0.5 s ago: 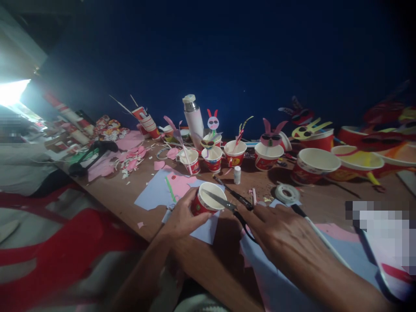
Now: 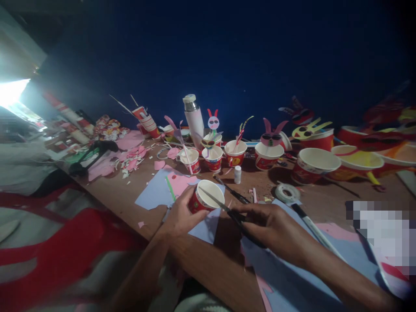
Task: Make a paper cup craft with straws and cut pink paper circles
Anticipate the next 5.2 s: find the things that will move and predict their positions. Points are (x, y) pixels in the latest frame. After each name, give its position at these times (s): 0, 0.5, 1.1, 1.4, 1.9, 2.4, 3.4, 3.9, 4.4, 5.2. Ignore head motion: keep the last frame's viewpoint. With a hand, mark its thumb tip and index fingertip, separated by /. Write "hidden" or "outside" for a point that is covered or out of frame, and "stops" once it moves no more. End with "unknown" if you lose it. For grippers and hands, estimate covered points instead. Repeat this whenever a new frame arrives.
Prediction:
red paper cup with white inside: (207, 197) (210, 191) (212, 191) (211, 191) (212, 191) stops
black-handled scissors: (232, 214) (233, 208) (232, 207) (233, 209) (233, 208) (233, 209) (235, 206) (233, 208) (239, 207) (237, 206)
left hand: (207, 210)/(207, 187) (208, 203)/(207, 184) (210, 202)/(207, 180) (210, 203)/(208, 182) (210, 203)/(209, 181) (212, 203)/(212, 180) (213, 200)/(206, 177) stops
right hand: (243, 223)/(229, 214) (251, 221)/(238, 210) (252, 222)/(235, 208) (244, 218)/(231, 210) (246, 221)/(231, 212) (249, 224)/(234, 212) (250, 220)/(234, 210) (250, 223)/(234, 206) (244, 211)/(232, 207) (245, 217)/(232, 208)

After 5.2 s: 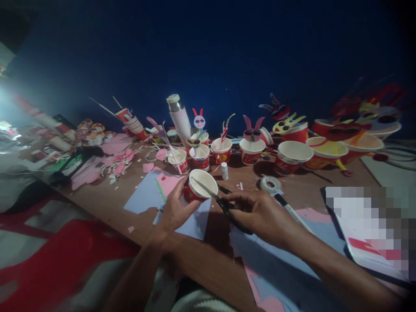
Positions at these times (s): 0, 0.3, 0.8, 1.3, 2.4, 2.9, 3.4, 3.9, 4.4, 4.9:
red paper cup with white inside: (201, 187) (202, 187) (200, 183) (179, 191) (171, 209) (184, 207) (186, 187) (192, 199) (191, 200) (192, 204)
black-handled scissors: (221, 202) (222, 203) (223, 197) (230, 193) (224, 215) stops
short pink straw piece: (241, 185) (241, 185) (241, 185) (241, 185) (241, 185) (241, 185) (241, 185) (240, 186) (238, 187) (238, 178)
left hand: (201, 199)/(191, 176) (202, 200)/(193, 175) (200, 193)/(186, 166) (179, 205)/(177, 179) (168, 220)/(169, 200) (182, 217)/(179, 195) (192, 199)/(181, 180) (195, 208)/(183, 186) (196, 214)/(184, 187) (193, 215)/(182, 189)
right hand: (228, 211)/(217, 204) (230, 212)/(218, 207) (229, 202)/(227, 209) (239, 202)/(229, 192) unknown

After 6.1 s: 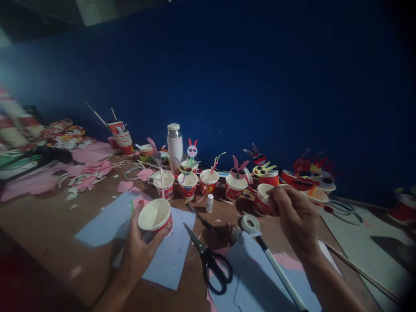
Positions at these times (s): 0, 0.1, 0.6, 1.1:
red paper cup with white inside: (156, 218) (147, 216) (168, 224) (173, 223)
left hand: (164, 225)/(143, 203) (157, 224)/(132, 202) (172, 236)/(160, 209) (146, 203)/(145, 193)
right hand: (276, 189)/(271, 201) (259, 196)/(259, 209) (233, 214)/(235, 225) (228, 215)/(230, 227)

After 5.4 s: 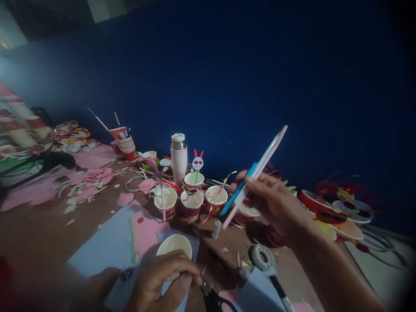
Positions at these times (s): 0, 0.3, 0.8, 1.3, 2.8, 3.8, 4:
bunch of long striped straws: (256, 173) (224, 245) (222, 253) (231, 248) (231, 255) (223, 247) (223, 257)
short blue straw: (238, 191) (207, 262) (203, 272) (197, 298) hidden hidden hidden
right hand: (244, 179)/(237, 179) (212, 255)/(206, 254) (210, 281)/(207, 281) (217, 262)/(211, 256) (214, 294)/(199, 286) (212, 297)/(210, 307) (209, 306)/outside

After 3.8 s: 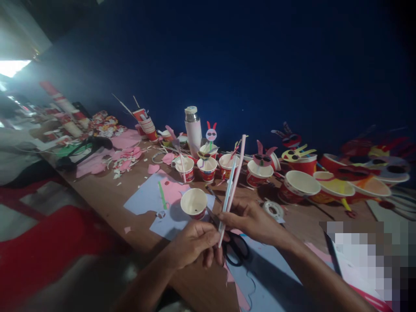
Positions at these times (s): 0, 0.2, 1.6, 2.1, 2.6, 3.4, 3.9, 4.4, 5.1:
bunch of long striped straws: (230, 191) (230, 196) hidden hidden hidden (209, 218) (211, 209) (188, 207) (177, 230)
long white straw: hidden hidden hidden hidden (142, 189) (200, 218) (204, 210) hidden hidden
left hand: (222, 234)/(227, 248) (222, 236)/(227, 248) (181, 149)/(182, 145) (177, 139)/(178, 137) (135, 168)/(138, 169) (203, 191)/(201, 194) (215, 218)/(225, 214) (194, 203)/(202, 209) (180, 221)/(187, 227)

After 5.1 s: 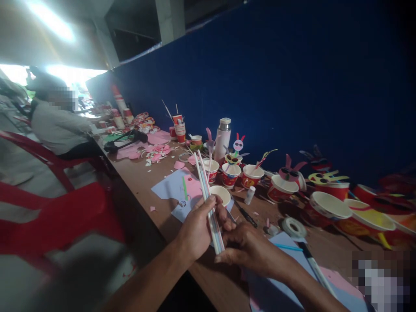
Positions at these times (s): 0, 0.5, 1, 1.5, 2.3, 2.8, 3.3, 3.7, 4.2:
bunch of long striped straws: (209, 204) (202, 203) (198, 204) (187, 174) (180, 180) (192, 262) (192, 260) (192, 248) (193, 252)
left hand: (215, 196)/(221, 201) (207, 201)/(216, 210) (206, 206)/(213, 216) (201, 178)/(212, 184) (214, 192)/(219, 191) (206, 227)/(212, 243) (228, 233)/(227, 249) (215, 214)/(218, 226) (213, 220)/(216, 231)
right hand: (214, 260)/(227, 262) (210, 249)/(206, 241) (220, 244)/(214, 240) (239, 198)/(225, 220) (231, 208)/(228, 223) (238, 243)/(242, 259) (232, 222)/(228, 235) (225, 228)/(214, 201) (221, 236)/(210, 209)

